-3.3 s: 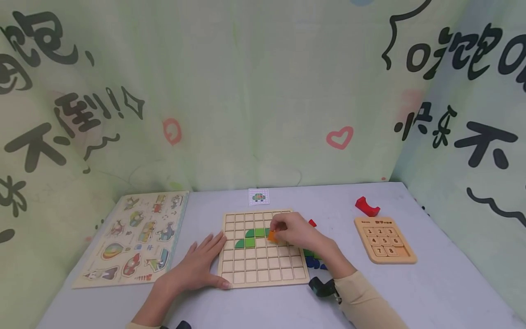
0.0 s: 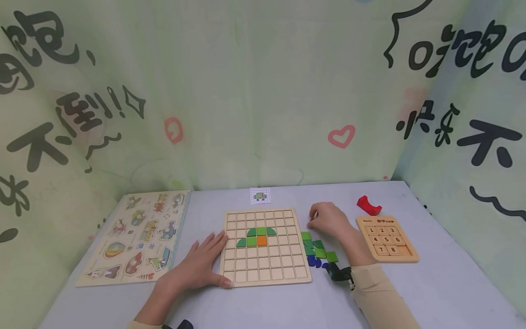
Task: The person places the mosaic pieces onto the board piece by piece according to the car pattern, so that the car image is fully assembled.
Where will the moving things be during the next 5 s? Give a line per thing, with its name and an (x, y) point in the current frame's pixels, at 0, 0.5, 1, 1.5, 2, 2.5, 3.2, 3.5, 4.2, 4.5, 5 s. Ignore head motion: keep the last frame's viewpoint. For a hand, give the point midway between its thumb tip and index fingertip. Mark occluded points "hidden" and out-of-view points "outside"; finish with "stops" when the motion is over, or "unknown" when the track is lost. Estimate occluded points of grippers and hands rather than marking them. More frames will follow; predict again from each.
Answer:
red quarter-circle tile: hidden hidden (308, 224) (309, 222) (306, 220) (295, 221) (275, 237) (273, 238) stops
right hand: (315, 220) (314, 224) (313, 225) (314, 223) (312, 220) (302, 221) (284, 234) (281, 236) (278, 239) (277, 239) (287, 236)

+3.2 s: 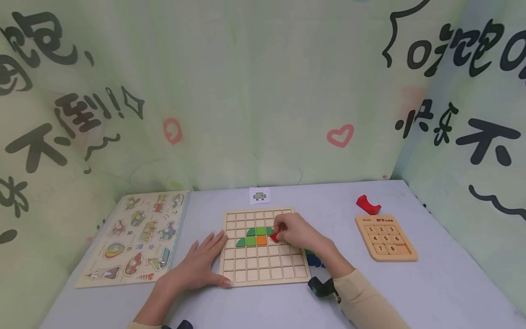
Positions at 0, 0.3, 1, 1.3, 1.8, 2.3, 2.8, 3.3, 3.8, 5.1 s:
right hand: (284, 234) (281, 235) (278, 239) (277, 239) (287, 235) (306, 233) (312, 234) stops

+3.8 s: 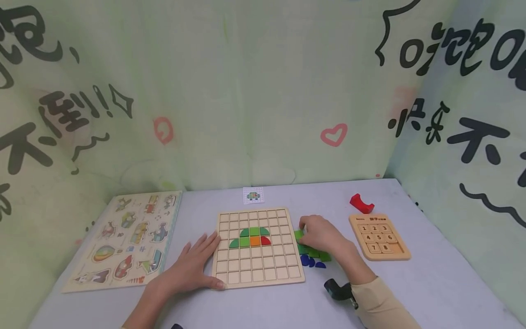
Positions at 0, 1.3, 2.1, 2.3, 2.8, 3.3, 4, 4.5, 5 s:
dark green quarter-circle tile: hidden (299, 233) (283, 234) (278, 237) (278, 235) (275, 239) stops
right hand: (304, 234) (305, 233) (293, 233) (289, 235) (284, 235) (283, 237) (284, 239) (292, 237) (304, 247)

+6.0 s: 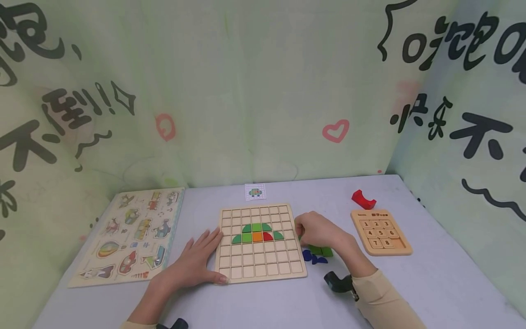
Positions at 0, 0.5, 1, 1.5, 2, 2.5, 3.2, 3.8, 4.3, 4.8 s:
dark green quarter-circle tile: (289, 239) (276, 238) (252, 241) (239, 242) (236, 245) stops
right hand: (306, 239) (284, 237) (260, 238) (247, 241) (244, 248) (243, 251) (243, 247) stops

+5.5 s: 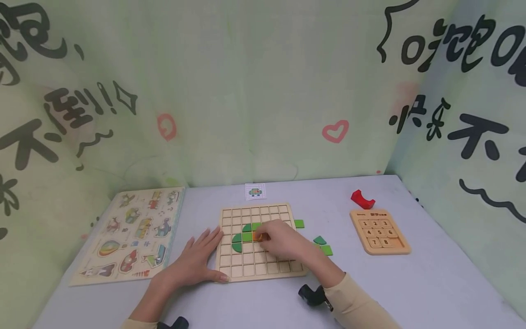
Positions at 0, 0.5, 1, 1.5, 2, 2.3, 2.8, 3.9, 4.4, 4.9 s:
light green square tile: (299, 224) (299, 223) (299, 223) (299, 222) (299, 224) (299, 223) (288, 222) (248, 245) stops
right hand: (266, 239) (283, 227) (297, 217) (303, 219) (305, 224) (306, 221) (295, 220) (254, 240) (254, 241) (256, 245)

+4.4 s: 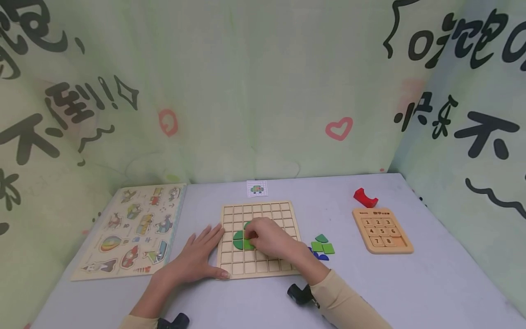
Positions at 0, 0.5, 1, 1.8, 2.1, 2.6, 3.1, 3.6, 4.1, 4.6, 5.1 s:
light green square tile: (317, 247) (317, 247) (317, 247) (317, 247) (317, 247) (317, 247) (314, 240) (311, 236) (296, 236) (281, 238) (265, 240)
right hand: (255, 239) (258, 243) (261, 238) (290, 226) (301, 228) (318, 241) (318, 239) (316, 235) (302, 233) (287, 233) (271, 235)

